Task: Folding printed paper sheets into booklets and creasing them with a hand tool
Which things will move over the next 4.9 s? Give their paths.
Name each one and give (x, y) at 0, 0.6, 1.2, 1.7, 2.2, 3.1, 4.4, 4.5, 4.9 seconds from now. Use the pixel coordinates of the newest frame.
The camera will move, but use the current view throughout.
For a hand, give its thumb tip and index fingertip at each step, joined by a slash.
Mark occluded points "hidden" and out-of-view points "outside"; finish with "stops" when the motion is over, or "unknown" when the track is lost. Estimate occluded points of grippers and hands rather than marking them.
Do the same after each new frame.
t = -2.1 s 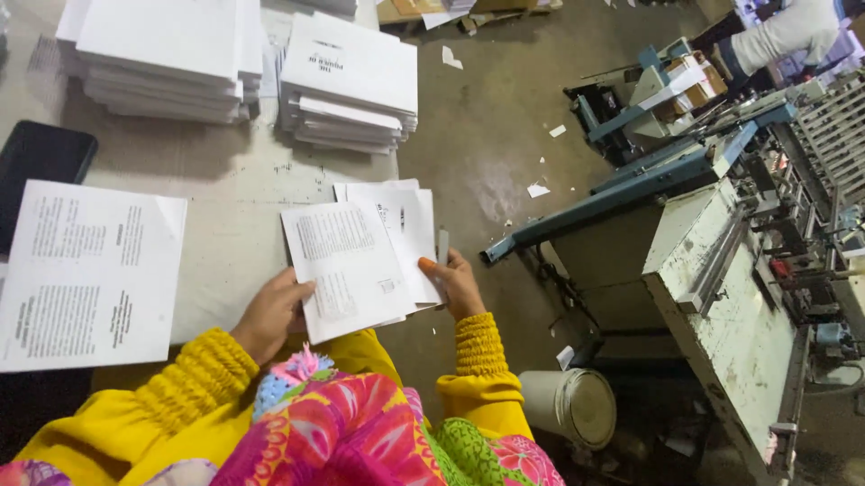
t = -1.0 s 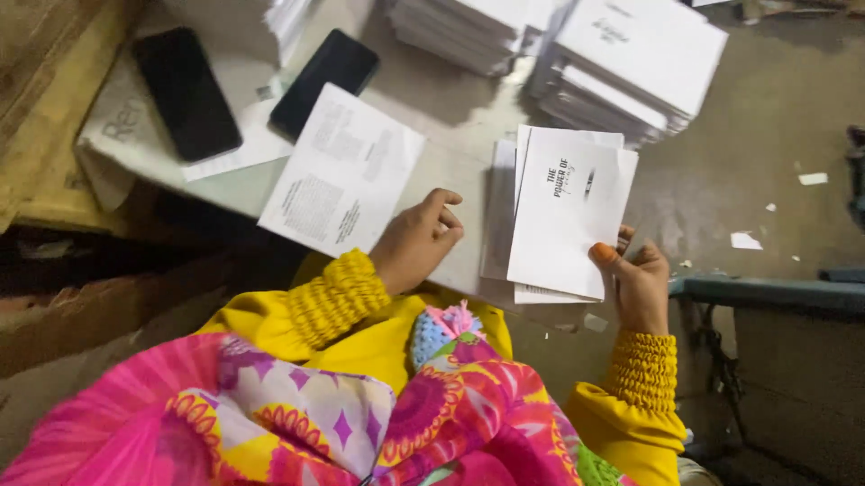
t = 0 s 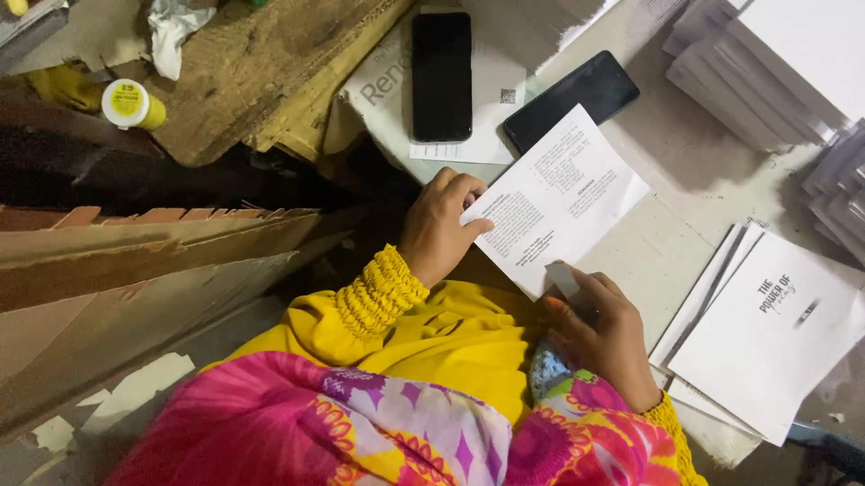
small flat creasing tool: (564, 281) (650, 305) (702, 333) (537, 286) (562, 257) (707, 302) outside outside outside
large printed text sheet: (554, 203) (607, 250) (614, 261) (573, 205) (561, 213) (617, 260) (591, 234) (588, 231) (585, 227)
left hand: (488, 228)/(481, 193) (538, 271)/(552, 242) (546, 273)/(544, 266) (528, 249)/(489, 222) (513, 245)/(480, 230) (533, 275)/(563, 228) (572, 255)/(542, 247) (572, 249)/(539, 249) (567, 254)/(538, 237)
right hand: (545, 300)/(560, 269) (609, 309)/(651, 286) (691, 346)/(684, 332) (547, 289)/(541, 255) (553, 260)/(572, 223) (672, 311)/(673, 283) outside outside outside

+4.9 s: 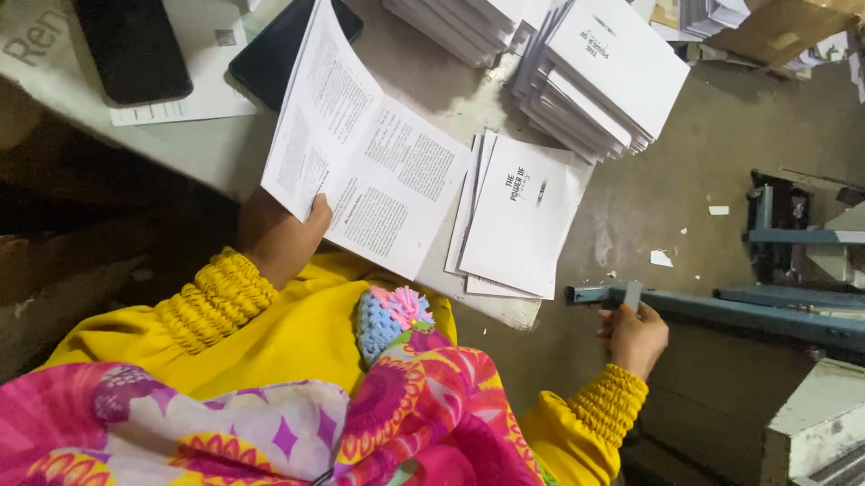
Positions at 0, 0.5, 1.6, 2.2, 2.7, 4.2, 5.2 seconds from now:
small flat creasing tool: (631, 297) (634, 284) (521, 274) (466, 236) (451, 160) (467, 171) (461, 170)
large printed text sheet: (358, 159) (353, 154) (359, 153) (362, 150) (412, 156) stops
left hand: (340, 187)/(310, 179) (337, 194)/(313, 182) (327, 201)/(323, 189) (343, 187)/(317, 187) (351, 202)/(361, 151) (354, 216)/(376, 174) (354, 214)/(375, 172)
right hand: (620, 310)/(627, 305) (630, 298)/(639, 295) (553, 294)/(537, 284) (509, 254)/(491, 245) (507, 159)/(439, 145) (417, 194)/(445, 182) (411, 189)/(442, 177)

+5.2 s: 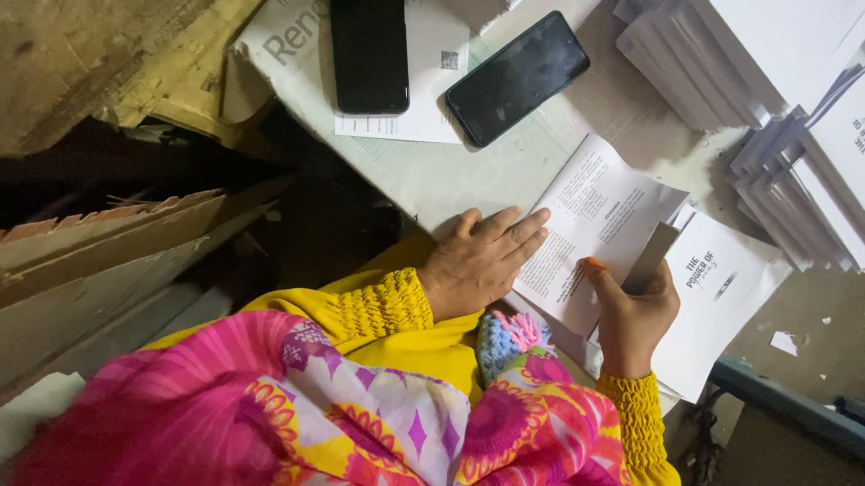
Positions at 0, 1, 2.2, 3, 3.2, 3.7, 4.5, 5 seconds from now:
small flat creasing tool: (650, 258) (634, 283) (634, 310) (625, 307) (611, 305) (582, 278) (550, 194) (596, 205)
large printed text sheet: (595, 232) (597, 240) (604, 245) (606, 244) (601, 242) (599, 232) (611, 214) (579, 242)
left hand: (514, 268)/(551, 233) (515, 265)/(551, 237) (552, 296)/(544, 240) (552, 301)/(545, 243) (549, 304)/(543, 243) (541, 301)/(540, 245) (544, 294)/(533, 254) (538, 291)/(534, 251)
right hand: (583, 260)/(621, 256) (573, 297)/(633, 271) (566, 312)/(615, 289) (562, 317)/(622, 288) (559, 322)/(627, 290) (565, 276)/(558, 254) (567, 211)/(562, 170) (589, 207)/(575, 177)

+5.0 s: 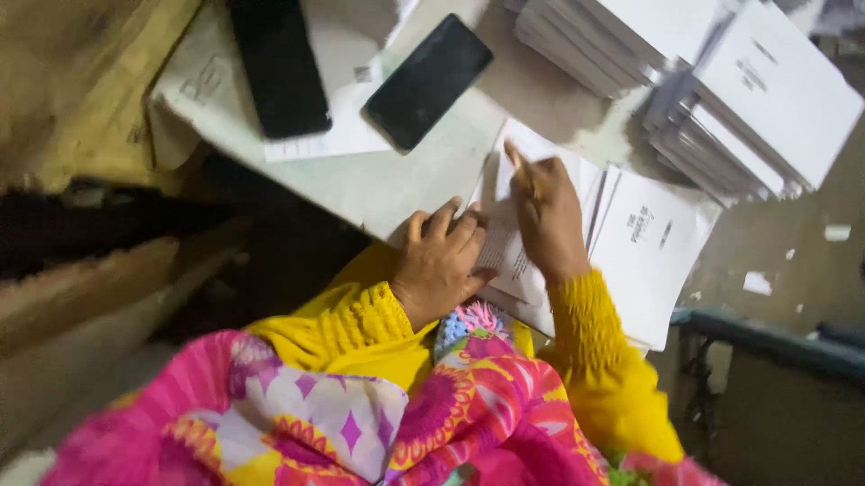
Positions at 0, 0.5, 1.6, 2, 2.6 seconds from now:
small flat creasing tool: (527, 178) (482, 207) (504, 197) (485, 193) (531, 284)
large printed text sheet: (520, 216) (524, 205) (523, 204) (527, 199) (530, 213)
left hand: (492, 269)/(481, 232) (482, 170)/(493, 172) (469, 169)/(489, 174) (473, 163)/(481, 179) (466, 241)/(501, 165)
right hand: (520, 182)/(504, 156) (502, 221)/(477, 205) (516, 216)/(517, 195) (504, 210)/(490, 195) (449, 313)/(446, 293)

